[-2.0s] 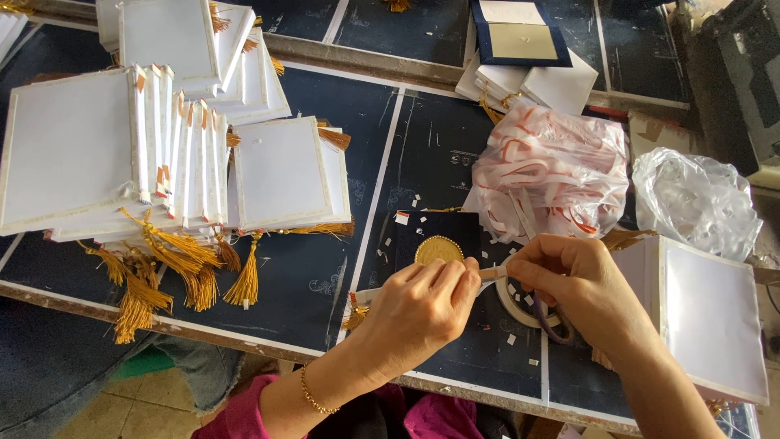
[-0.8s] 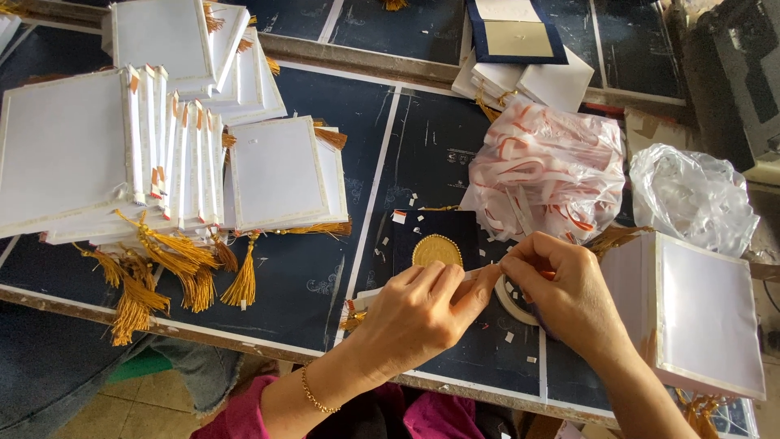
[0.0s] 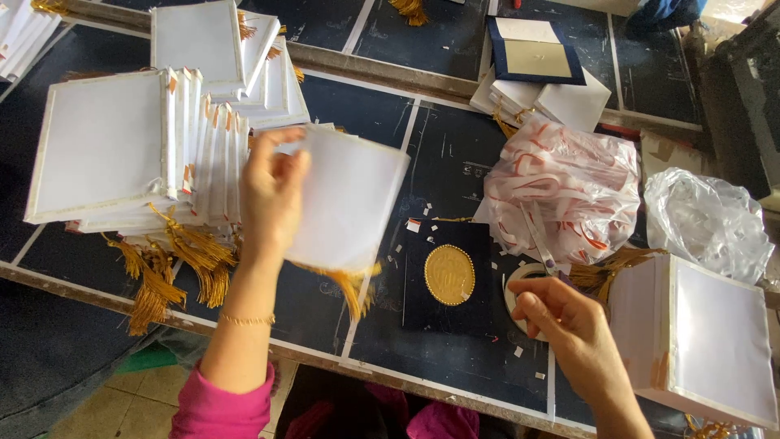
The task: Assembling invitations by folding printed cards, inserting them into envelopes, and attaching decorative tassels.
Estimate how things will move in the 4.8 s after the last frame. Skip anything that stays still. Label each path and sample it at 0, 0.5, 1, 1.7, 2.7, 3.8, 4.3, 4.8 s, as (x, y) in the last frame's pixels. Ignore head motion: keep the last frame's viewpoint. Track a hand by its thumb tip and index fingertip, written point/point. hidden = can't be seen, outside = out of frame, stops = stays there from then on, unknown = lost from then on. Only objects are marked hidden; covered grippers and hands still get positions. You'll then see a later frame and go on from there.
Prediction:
white booklet with gold tassel: (342, 201) (319, 181) (314, 186) stops
purple-handled scissors: (552, 268) (552, 268) (552, 268) (553, 277) (475, 271) stops
small piece of tape: (413, 224) (413, 224) (413, 224) (416, 222) (466, 227) (477, 238) stops
left hand: (305, 154)/(301, 137) (274, 144)/(262, 128) (325, 178)/(358, 147) (415, 216)/(415, 216) (465, 237)/(466, 226) (475, 242)/(466, 240) (473, 238)/(472, 242) (467, 239)/(469, 247)
right hand: (523, 298)/(507, 290) (531, 322)/(517, 313) (548, 328)/(551, 313) (555, 322)/(572, 291) (451, 319)/(480, 293) (446, 316)/(486, 307) (449, 312)/(491, 295) (444, 317)/(495, 297)

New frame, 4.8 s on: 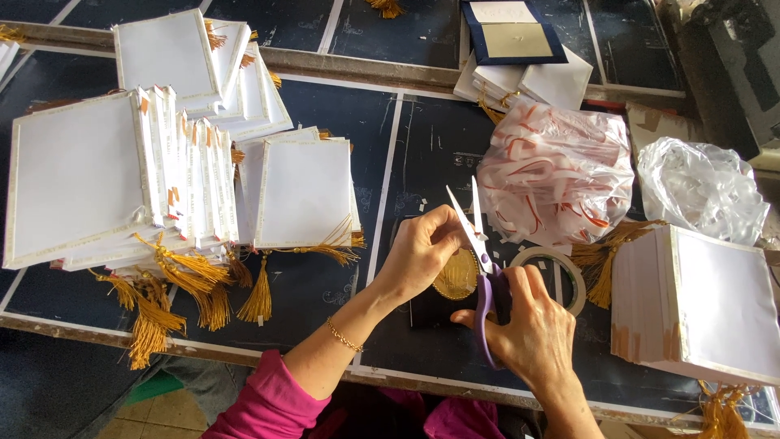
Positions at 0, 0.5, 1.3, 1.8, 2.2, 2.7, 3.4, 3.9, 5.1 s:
purple-handled scissors: (486, 266) (481, 266) (479, 270) (477, 270) (477, 266) (478, 262) (479, 261) (481, 261) (510, 280)
small piece of tape: (478, 235) (472, 236) (468, 234) (465, 233) (464, 233) (468, 233) (469, 230) (469, 224) (450, 202)
left hand: (468, 234)/(470, 242) (459, 233)/(467, 240) (453, 232)/(464, 238) (454, 232)/(462, 237) (450, 231)/(459, 235) (456, 236)/(470, 239) (453, 232)/(458, 239) (463, 227)/(462, 234) (441, 202)/(446, 203)
right hand: (452, 314)/(501, 289) (448, 318)/(501, 294) (447, 319)/(503, 306) (449, 317)/(498, 304) (446, 313)/(501, 303) (451, 309)/(501, 288) (454, 311)/(492, 282) (458, 305)/(496, 289) (493, 320)/(525, 324)

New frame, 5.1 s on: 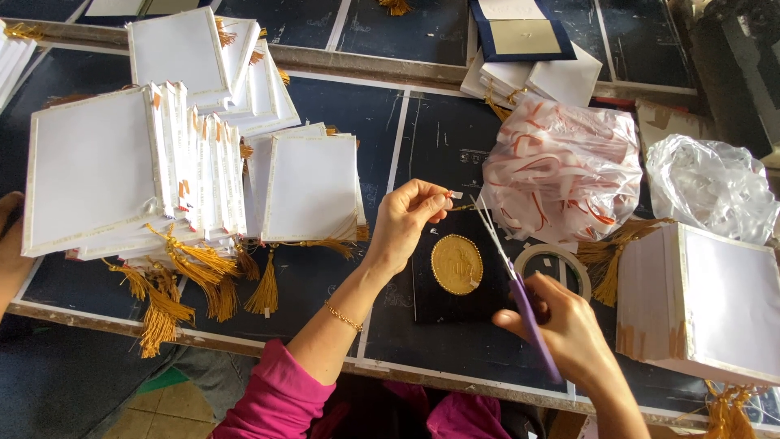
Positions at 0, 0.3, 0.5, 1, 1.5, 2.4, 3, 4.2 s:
purple-handled scissors: (513, 274) (510, 290) (508, 290) (516, 289) (501, 292) (482, 301) (485, 270) (490, 274)
small piece of tape: (453, 196) (454, 195) (449, 205) (452, 204) (453, 200) (460, 203) (484, 230) (483, 235)
left hand: (444, 197)/(450, 198) (441, 200)/(453, 201) (444, 206)/(458, 196) (447, 202)/(461, 192) (442, 201)/(461, 186) (454, 204)/(456, 197) (471, 228)/(466, 228) (465, 236)/(457, 207)
right hand: (495, 315)/(528, 319) (537, 321)/(494, 336) (518, 325)/(495, 324) (539, 326)/(500, 332) (519, 331)/(474, 332) (475, 337)/(462, 335) (450, 307)/(486, 313) (457, 313)/(500, 308)

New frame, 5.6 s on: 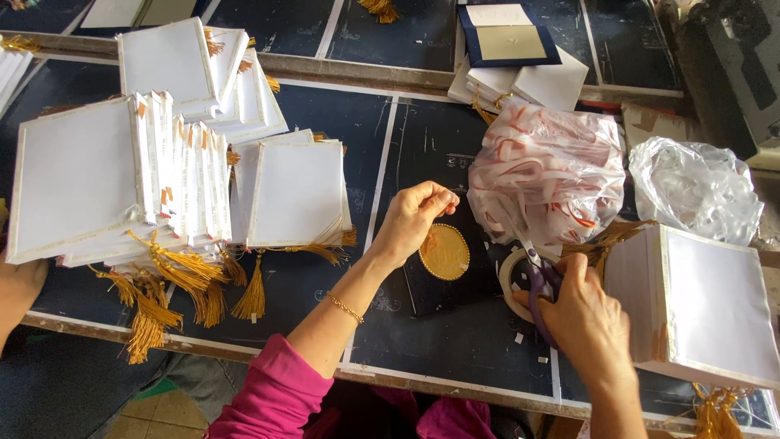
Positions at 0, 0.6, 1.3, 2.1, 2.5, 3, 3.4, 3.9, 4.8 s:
purple-handled scissors: (534, 262) (514, 248) (520, 255) stops
small piece of tape: (452, 202) (455, 201) (477, 208) (467, 212) (446, 230) (465, 218) (470, 214) (476, 215) (458, 205)
left hand: (449, 193)/(459, 203) (449, 200)/(455, 200) (470, 209)/(476, 195) (465, 206)/(470, 206) (438, 232)/(442, 229) (469, 220)/(463, 218) (471, 213)/(470, 210) (471, 212)/(477, 210) (456, 208)/(457, 205)
right hand: (514, 292)/(564, 274) (534, 289)/(537, 250) (487, 210)/(486, 219) (486, 216)/(484, 218) (508, 208)/(506, 208) (487, 216)/(488, 214) (478, 217)/(482, 212) (483, 222)/(479, 224) (529, 230)/(543, 225)

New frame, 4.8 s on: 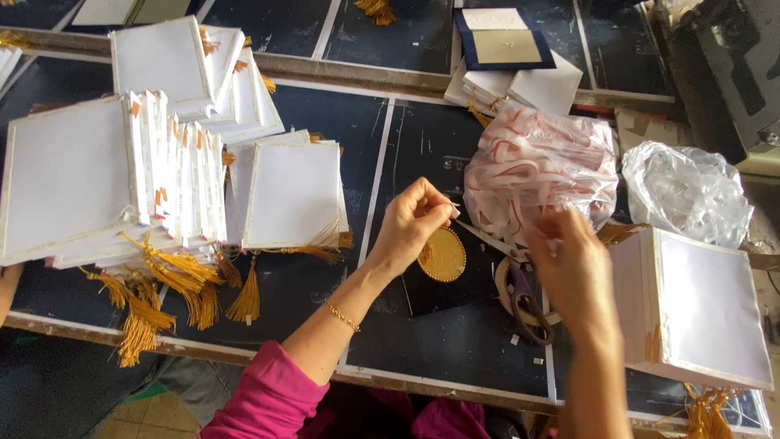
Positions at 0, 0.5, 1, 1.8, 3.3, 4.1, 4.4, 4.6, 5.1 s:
purple-handled scissors: (517, 259) (525, 265) (508, 249) (453, 227) (437, 232) (463, 215) (487, 207) (484, 214) (498, 224)
small piece of tape: (455, 207) (452, 212) (438, 188) (442, 192) (417, 190) (400, 167) (390, 163) (395, 166) (436, 189)
left hand: (452, 210)/(454, 207) (446, 210)/(456, 208) (433, 189)/(435, 182) (439, 190)/(442, 196) (414, 202)/(418, 210) (390, 169)/(396, 168) (379, 160)/(385, 154) (386, 165)/(390, 160) (427, 187)/(433, 185)
right hand: (524, 233)/(539, 228) (542, 299)/(549, 264) (541, 275)/(512, 251) (438, 270)/(475, 239) (426, 268)/(463, 254) (447, 239)/(479, 238) (502, 249)/(516, 206) (500, 244)/(516, 216) (432, 202)/(434, 193)

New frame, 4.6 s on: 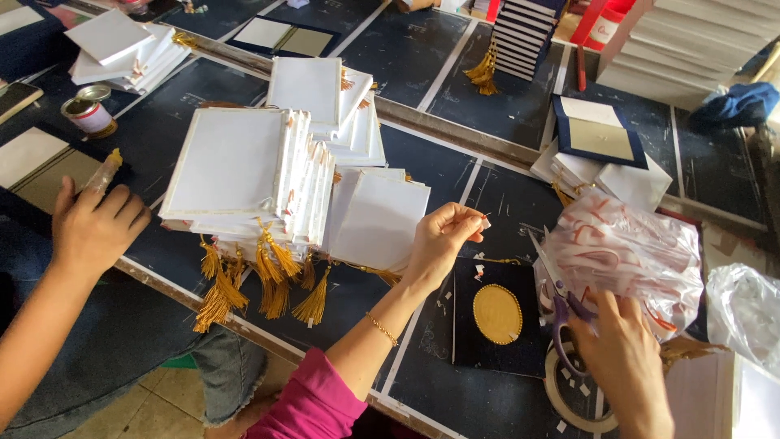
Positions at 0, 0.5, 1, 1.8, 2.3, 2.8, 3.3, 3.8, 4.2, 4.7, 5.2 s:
purple-handled scissors: (558, 290) (578, 312) stops
small piece of tape: (484, 223) (519, 254) (529, 263) (523, 255) (527, 261) (471, 275) (477, 275) (477, 275) hidden hidden hidden
white booklet with maroon calligraphy pages: hidden hidden hidden hidden hidden outside outside (360, 148) (525, 223) (532, 231) (530, 246)
left hand: (483, 221)/(486, 217) (517, 251)/(523, 251) (520, 257)/(536, 246) (527, 259)/(522, 252) (515, 274)/(530, 270) (459, 290)/(470, 269) outside/(22, 59) (401, 233)/(394, 178) (577, 292)/(554, 246) (560, 313)/(545, 222) (552, 319)/(555, 243)
right hand: (568, 324)/(590, 301) (516, 265)/(520, 258) (538, 269)/(531, 273) (529, 265)/(527, 262) (536, 271)/(534, 264) (503, 280)/(491, 279) (511, 276)/(500, 280) (577, 286)/(571, 285) (588, 294)/(610, 286) (504, 296)/(551, 227) (534, 292)/(540, 240)

